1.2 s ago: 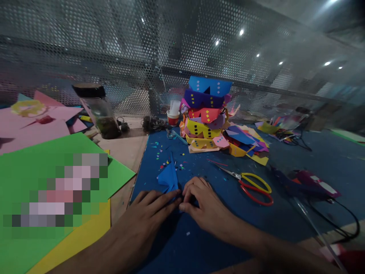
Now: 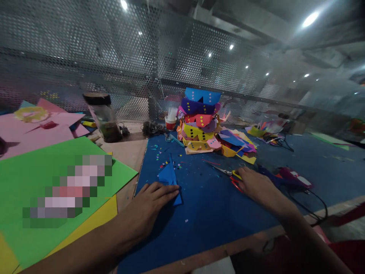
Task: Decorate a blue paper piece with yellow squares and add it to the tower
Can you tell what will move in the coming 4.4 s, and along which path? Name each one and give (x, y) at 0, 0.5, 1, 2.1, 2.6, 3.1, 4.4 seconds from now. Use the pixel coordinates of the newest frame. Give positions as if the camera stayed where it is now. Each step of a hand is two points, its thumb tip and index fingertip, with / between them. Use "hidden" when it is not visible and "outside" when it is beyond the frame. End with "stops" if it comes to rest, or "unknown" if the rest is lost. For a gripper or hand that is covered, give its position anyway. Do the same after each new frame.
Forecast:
scissors with red and yellow handles: (231, 175) (235, 175) (206, 182) (199, 179) (201, 178) (195, 183) (196, 180)
left hand: (163, 205)/(182, 194) (164, 204)/(181, 194) (162, 207)/(182, 193) (161, 204)/(181, 195) (162, 206)/(181, 198) (163, 206)/(180, 198) (158, 205)/(175, 198)
right hand: (241, 180)/(238, 176) (237, 183)/(239, 172) (195, 186)/(201, 186) (188, 180)/(187, 196) (186, 182)/(185, 196) (184, 185)/(185, 203) (180, 186)/(181, 200)

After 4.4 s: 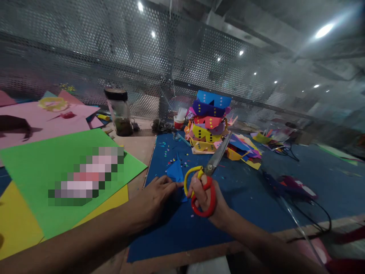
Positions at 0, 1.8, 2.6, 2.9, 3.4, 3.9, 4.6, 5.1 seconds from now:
scissors with red and yellow handles: (206, 177) (203, 183) (202, 182) (207, 182) (205, 179) (205, 180) (206, 182) (209, 169)
right hand: (190, 181)/(189, 195) (188, 186)/(187, 200) (189, 187)/(188, 203) (195, 185)/(193, 201) (192, 182)/(191, 199) (192, 183)/(192, 200) (190, 184)/(188, 200) (195, 171)/(193, 182)

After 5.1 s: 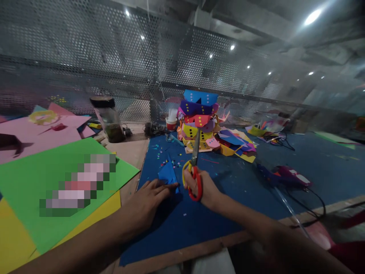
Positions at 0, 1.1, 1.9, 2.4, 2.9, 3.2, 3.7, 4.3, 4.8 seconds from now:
folded blue paper piece: (169, 176) (171, 172) (173, 167) (172, 156) (172, 156) (168, 162) (167, 166) (174, 182) (174, 183)
left hand: (160, 200)/(175, 198) (165, 200)/(177, 196) (157, 199)/(172, 199) (157, 176)/(150, 160) (155, 168)/(145, 154) (158, 172)/(154, 169) (154, 165)/(147, 164) (162, 189)/(171, 188) (166, 197)/(176, 195)
right hand: (184, 171)/(184, 182) (188, 169)/(186, 169) (183, 153)/(184, 151) (191, 150)/(193, 151) (190, 154)/(190, 157) (184, 162)/(188, 163) (184, 181)/(178, 176) (181, 199)/(176, 198) (179, 198)/(176, 195)

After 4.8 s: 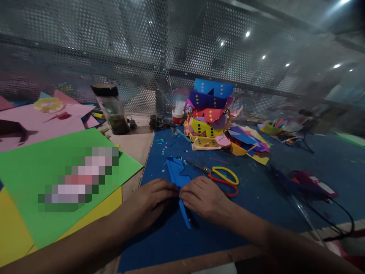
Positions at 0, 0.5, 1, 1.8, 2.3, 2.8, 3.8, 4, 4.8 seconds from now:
folded blue paper piece: (180, 183) (178, 177) (178, 172) (180, 173) (179, 171) (180, 176) (181, 176) (180, 176) (180, 172)
scissors with red and yellow handles: (214, 174) (214, 174) (214, 174) (214, 174) (214, 174) (214, 174) (225, 162) (218, 164) (195, 171)
left hand: (170, 198)/(181, 197) (172, 197)/(181, 198) (176, 190)/(176, 190) (177, 183)/(176, 180) (176, 181)/(177, 179) (176, 178)/(177, 176) (176, 178)/(178, 175) (177, 178)/(179, 177) (178, 179)/(180, 180)
right hand: (185, 201)/(181, 198) (184, 197)/(180, 195) (181, 194)/(181, 192) (182, 195)/(183, 192) (181, 193)/(183, 192) (197, 178)/(196, 175) (218, 178)/(219, 170) (203, 164)/(203, 178) (184, 173)/(184, 189)

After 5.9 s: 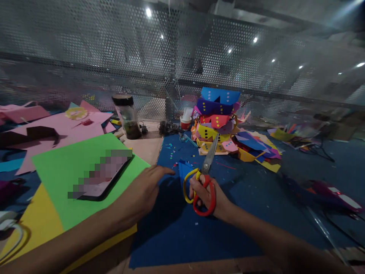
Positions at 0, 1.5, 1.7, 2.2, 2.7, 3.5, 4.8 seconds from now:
left hand: (153, 185)/(174, 175) (166, 188)/(186, 189) (167, 188)/(186, 189) (169, 189)/(186, 190) (169, 188)/(185, 191) (168, 186)/(183, 191) (162, 186)/(184, 188)
right hand: (192, 179)/(192, 195) (194, 177)/(194, 194) (193, 178)/(193, 194) (193, 183)/(193, 200) (197, 178)/(195, 196) (185, 184)/(186, 200) (193, 179)/(194, 196)

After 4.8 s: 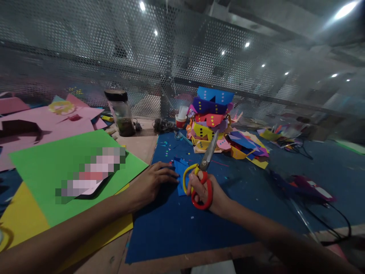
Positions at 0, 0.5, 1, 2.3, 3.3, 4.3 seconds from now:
scissors with red and yellow handles: (202, 170) (194, 173) (191, 176) (202, 175) (200, 175) (195, 178)
right hand: (190, 174)/(190, 190) (181, 178)/(182, 196) (179, 184)/(181, 203) (190, 178)/(189, 198) (190, 178)/(189, 198) (182, 183)/(182, 203)

